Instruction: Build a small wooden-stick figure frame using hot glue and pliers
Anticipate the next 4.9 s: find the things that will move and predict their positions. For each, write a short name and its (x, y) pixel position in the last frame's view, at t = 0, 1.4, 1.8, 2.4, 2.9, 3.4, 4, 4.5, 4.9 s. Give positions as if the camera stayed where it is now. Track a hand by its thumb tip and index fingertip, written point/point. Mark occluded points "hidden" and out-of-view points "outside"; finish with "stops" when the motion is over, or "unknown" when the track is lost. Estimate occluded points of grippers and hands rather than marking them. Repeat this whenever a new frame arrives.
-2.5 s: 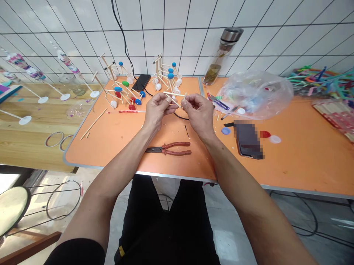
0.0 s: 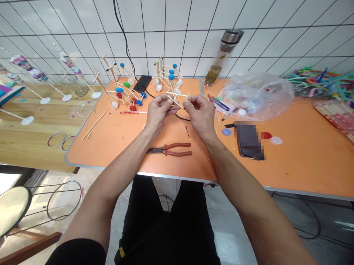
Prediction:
left hand: (178, 95)/(172, 98) (177, 95)/(172, 99) (178, 95)/(172, 99) (177, 95)/(172, 99) (177, 95)/(172, 99) (178, 94)/(172, 98) (182, 100)/(176, 103) (190, 106)/(180, 109) (190, 105)/(180, 110)

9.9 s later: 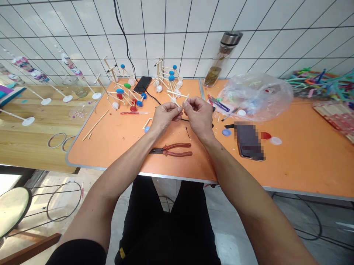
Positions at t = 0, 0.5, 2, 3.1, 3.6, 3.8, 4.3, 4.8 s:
triangular wooden-stick frame: (179, 99) (179, 99) (179, 99) (178, 97) (180, 97) (180, 97) (180, 98) (174, 108)
left hand: (189, 104)/(179, 111) (189, 103)/(179, 112) (188, 103)/(181, 110) (177, 105)/(174, 110) (184, 108)/(177, 111) (186, 108)/(178, 111) (175, 103)/(175, 97) (181, 108)/(181, 98)
right hand: (181, 100)/(184, 107) (181, 100)/(184, 107) (183, 98)/(185, 105) (185, 98)/(189, 98) (180, 103)/(183, 108) (180, 101)/(184, 109) (181, 105)/(185, 110) (177, 111)/(179, 111)

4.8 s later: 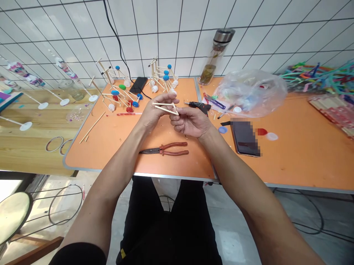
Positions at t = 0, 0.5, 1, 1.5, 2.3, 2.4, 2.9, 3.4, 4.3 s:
triangular wooden-stick frame: (168, 108) (170, 103) (172, 103) (173, 105) (169, 100) (168, 98) (164, 95) (159, 91) (156, 87)
black hot glue gun: (201, 107) (201, 107) (201, 107) (201, 107) (201, 107) (201, 107) (201, 108) (193, 90) (176, 86)
left hand: (175, 108)/(175, 98) (167, 111)/(171, 99) (169, 100)/(167, 103) (173, 102)/(167, 107) (169, 100)/(165, 104) (168, 98)/(163, 102) (164, 95)/(161, 100) (158, 91)/(156, 97) (153, 86)/(152, 92)
right hand: (172, 110)/(174, 111) (172, 105)/(178, 112) (175, 105)/(180, 109) (177, 107)/(180, 111) (212, 93)/(209, 94) (226, 97)/(222, 96) (200, 114)/(204, 102) (198, 101)/(205, 95) (187, 89)/(188, 96)

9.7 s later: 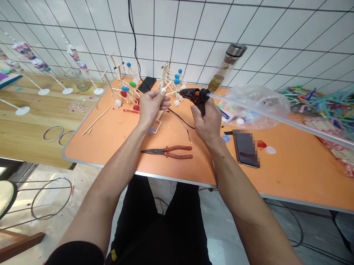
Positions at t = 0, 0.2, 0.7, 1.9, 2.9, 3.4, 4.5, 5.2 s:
triangular wooden-stick frame: (170, 90) (169, 90) (169, 89) (167, 88) (167, 87) (168, 88) (181, 99) (187, 111)
black hot glue gun: (197, 97) (197, 98) (199, 96) (201, 96) (205, 94) (201, 108) (196, 112) hidden
left hand: (169, 88)/(166, 94) (168, 88)/(165, 95) (167, 88)/(165, 94) (164, 89)/(164, 94) (162, 90)/(163, 93) (164, 90)/(164, 94) (172, 102)/(175, 103) (176, 114)/(180, 113)
right hand: (193, 107)/(194, 100) (192, 106)/(194, 100) (194, 106)/(195, 99) (195, 105)/(197, 97) (200, 101)/(203, 97) (198, 112)/(205, 108) (192, 109)/(194, 97) (192, 107)/(187, 102)

